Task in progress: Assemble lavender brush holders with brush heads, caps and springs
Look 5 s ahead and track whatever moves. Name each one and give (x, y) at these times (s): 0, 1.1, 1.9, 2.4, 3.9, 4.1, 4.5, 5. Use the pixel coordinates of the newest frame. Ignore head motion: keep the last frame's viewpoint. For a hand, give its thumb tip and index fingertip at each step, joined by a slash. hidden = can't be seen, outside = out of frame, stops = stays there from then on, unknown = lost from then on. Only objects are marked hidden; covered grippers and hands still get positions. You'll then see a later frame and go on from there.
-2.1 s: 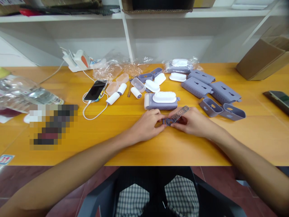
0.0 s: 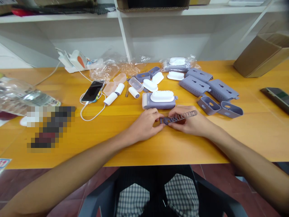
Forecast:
metal coil spring: (183, 116) (168, 108) (165, 111) (166, 110) (168, 114) (165, 113) (160, 109) (163, 110)
left hand: (164, 124)/(165, 121) (169, 125)/(164, 121) (164, 124)/(161, 123) (165, 124)/(162, 123) (166, 126)/(162, 123) stops
right hand: (169, 123)/(170, 122) (168, 126)/(168, 120) (172, 126)/(171, 119) (172, 127)/(172, 120) (172, 127)/(174, 121) (172, 128)/(174, 121) (172, 127)/(177, 120) (172, 127)/(179, 121)

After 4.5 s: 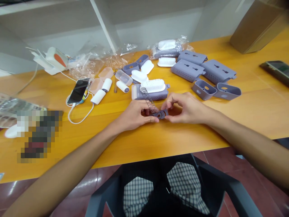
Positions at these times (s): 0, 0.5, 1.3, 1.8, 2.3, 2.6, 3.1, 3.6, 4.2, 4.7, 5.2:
metal coil spring: (150, 101) (153, 102) (153, 104) (160, 106) (170, 100) (162, 102) (162, 98) (166, 99) (171, 97) (172, 98) (184, 106)
left hand: (160, 121)/(158, 116) (160, 120)/(158, 115) (160, 118)/(157, 113) (158, 115)/(157, 111) (156, 117)/(157, 112) (156, 117)/(157, 111) (156, 116)/(158, 113) (158, 118)/(161, 116) stops
right hand: (165, 119)/(170, 111) (165, 119)/(171, 111) (165, 117)/(172, 112) (167, 115)/(171, 111) (167, 115)/(166, 109) (167, 113)/(166, 108) (167, 114)/(166, 109) (162, 116)/(160, 109) (163, 115)/(161, 111) (164, 114)/(162, 110) (165, 115)/(161, 114)

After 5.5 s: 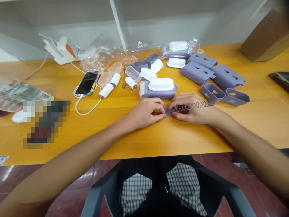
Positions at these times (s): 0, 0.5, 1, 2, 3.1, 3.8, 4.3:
metal coil spring: (193, 106) (191, 105) (189, 104) (191, 111) (180, 99) stops
left hand: (165, 115)/(165, 117) (165, 115)/(166, 117) (166, 116)/(167, 118) (166, 116)/(166, 119) (161, 117)/(164, 109) unknown
right hand: (173, 114)/(169, 113) (172, 115)/(169, 114) (174, 118)/(171, 117) (173, 119)/(169, 117) (180, 119)/(175, 103) (182, 123)/(187, 105) (182, 123)/(187, 104)

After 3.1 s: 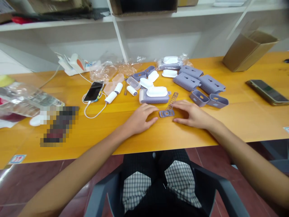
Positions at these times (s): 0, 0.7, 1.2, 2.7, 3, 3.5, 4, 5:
metal coil spring: (172, 102) (172, 102) (172, 102) (169, 103) (171, 105) (176, 121) stops
small lavender plate: (167, 113) (167, 113) (167, 113) (166, 115) (160, 120) (161, 130) stops
lavender end cap: (199, 98) (199, 98) (199, 98) (189, 106) (191, 106) (190, 106) (188, 107) (187, 108)
right hand: (173, 120)/(169, 106) (175, 123)/(179, 108) (175, 123)/(180, 108) (193, 110)/(192, 101) (196, 112)/(191, 100) (193, 109)/(190, 100) (192, 112)/(190, 102) (191, 113)/(189, 103)

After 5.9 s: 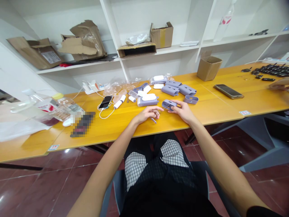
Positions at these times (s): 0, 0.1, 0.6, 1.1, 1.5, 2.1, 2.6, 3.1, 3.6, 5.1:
metal coil spring: (160, 113) (160, 113) (160, 113) (160, 113) (160, 113) (156, 114) (156, 107) (163, 102) (164, 103) (167, 101)
small lavender plate: (154, 120) (154, 120) (153, 121) (154, 119) (154, 119) (149, 118) (148, 108) (156, 103) (156, 105) (159, 102)
lavender end cap: (168, 105) (168, 106) (167, 107) (167, 107) (167, 108) (165, 110) (168, 106) (174, 102) (175, 101) (179, 101)
left hand: (155, 117)/(163, 112) (155, 117)/(163, 112) (155, 117)/(163, 113) (155, 117)/(162, 111) (156, 117)/(162, 112) (154, 100)/(159, 106) (142, 96)/(149, 102) (145, 105)/(143, 97) (148, 110)/(146, 97) (141, 111)/(140, 100)
right hand: (169, 107)/(169, 101) (169, 107)/(168, 101) (168, 109)/(167, 102) (168, 108)/(167, 102) (168, 111)/(166, 103) (165, 114)/(165, 107) (167, 109)/(168, 104) (173, 105)/(175, 100) (174, 105)/(176, 100) (176, 103)/(179, 100)

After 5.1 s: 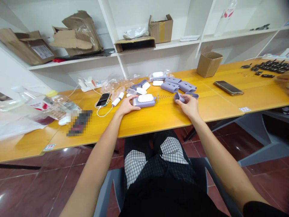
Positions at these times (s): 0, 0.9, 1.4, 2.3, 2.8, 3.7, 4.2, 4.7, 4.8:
lavender end cap: (179, 98) (178, 99) (178, 98) (173, 99) (173, 100) (169, 102) stops
lavender holder with white brush head: (144, 101) (146, 101) (146, 101) (148, 101) (152, 103) (154, 103) (154, 104) stops
left hand: (140, 109)/(139, 97) (142, 109)/(140, 97) (142, 109)/(140, 96) (144, 110)/(142, 96) (148, 111)/(146, 98) (150, 111)/(148, 98) (150, 112)/(149, 100) stops
right hand: (175, 100)/(179, 97) (175, 101)/(178, 97) (175, 100)/(178, 96) (172, 104)/(173, 98) (171, 104)/(173, 98) (167, 107)/(168, 100) (167, 107)/(168, 101) stops

